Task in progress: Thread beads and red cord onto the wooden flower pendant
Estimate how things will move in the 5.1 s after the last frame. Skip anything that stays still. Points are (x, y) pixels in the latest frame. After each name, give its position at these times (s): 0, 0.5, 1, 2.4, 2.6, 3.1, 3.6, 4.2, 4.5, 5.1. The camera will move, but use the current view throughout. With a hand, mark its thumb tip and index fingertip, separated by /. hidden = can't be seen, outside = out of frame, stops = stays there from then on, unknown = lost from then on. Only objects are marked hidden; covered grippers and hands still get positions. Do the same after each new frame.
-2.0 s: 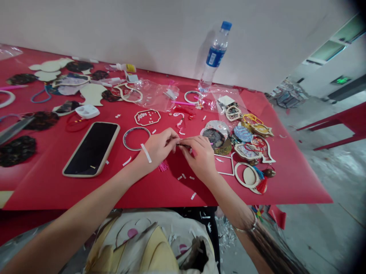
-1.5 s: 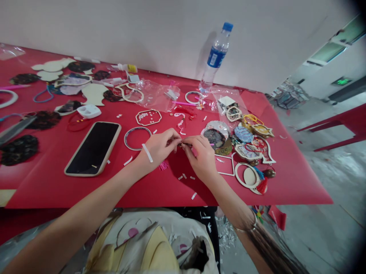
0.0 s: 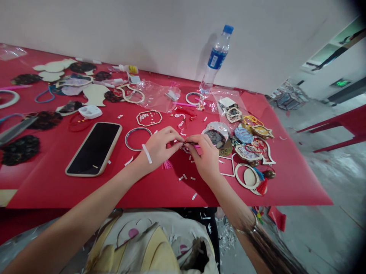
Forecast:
wooden flower pendant with pink tassel and brass bell: (187, 145) (188, 144) (187, 144) (187, 144) (187, 144) (187, 142) (186, 142) (184, 143) (180, 147) (180, 148)

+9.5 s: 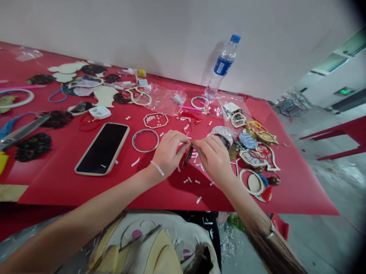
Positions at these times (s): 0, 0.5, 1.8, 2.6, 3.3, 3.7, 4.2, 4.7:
right hand: (195, 147)/(192, 147) (195, 149)/(190, 146) (200, 148)/(198, 135) (197, 150)/(197, 152) (194, 152)/(193, 152) (193, 151)/(193, 139) (194, 149)/(193, 146) (192, 148)/(193, 145)

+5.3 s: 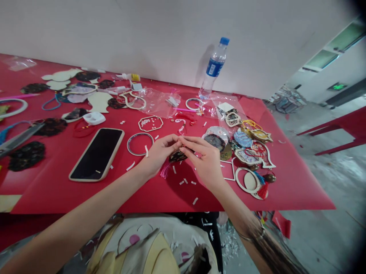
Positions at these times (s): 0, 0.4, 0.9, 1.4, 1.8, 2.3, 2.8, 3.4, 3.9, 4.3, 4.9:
wooden flower pendant with pink tassel and brass bell: (178, 155) (180, 152) (185, 152) (188, 151) (189, 150) (189, 151) (187, 149) (188, 149) (189, 151) (194, 152) (203, 156)
left hand: (184, 143)/(182, 145) (183, 142)/(185, 144) (188, 149)/(188, 142) (184, 149)/(189, 144) (184, 154)/(188, 147) (184, 152)/(187, 147) (183, 149)/(187, 145) (184, 153)/(191, 148) (186, 155)/(191, 147) (194, 162)/(192, 147) (185, 142)/(189, 150)
right hand: (183, 148)/(178, 139) (189, 148)/(181, 139) (192, 144)/(186, 137) (193, 144)/(185, 140) (194, 146)/(188, 144) (194, 147)/(188, 146) (191, 147)/(187, 143) (193, 149)/(193, 146) (197, 150)/(193, 148) (211, 141)/(208, 143) (214, 137)/(210, 138)

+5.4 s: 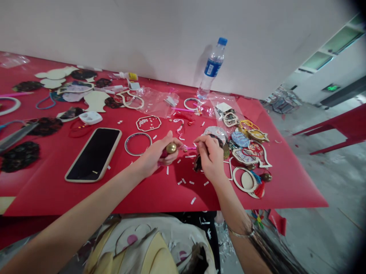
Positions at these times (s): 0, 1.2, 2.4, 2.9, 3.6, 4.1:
wooden flower pendant with pink tassel and brass bell: (197, 160) (199, 149) (192, 152) stops
left hand: (174, 133)/(182, 149) (180, 141)/(176, 152) (186, 148)/(184, 151) (182, 144)/(177, 148) (183, 150)/(183, 147) (182, 146)/(180, 147)
right hand: (201, 143)/(194, 144) (190, 148)/(193, 141) (184, 151)/(186, 144) (187, 153)/(189, 145) (187, 152)/(186, 143) (186, 152)/(186, 143)

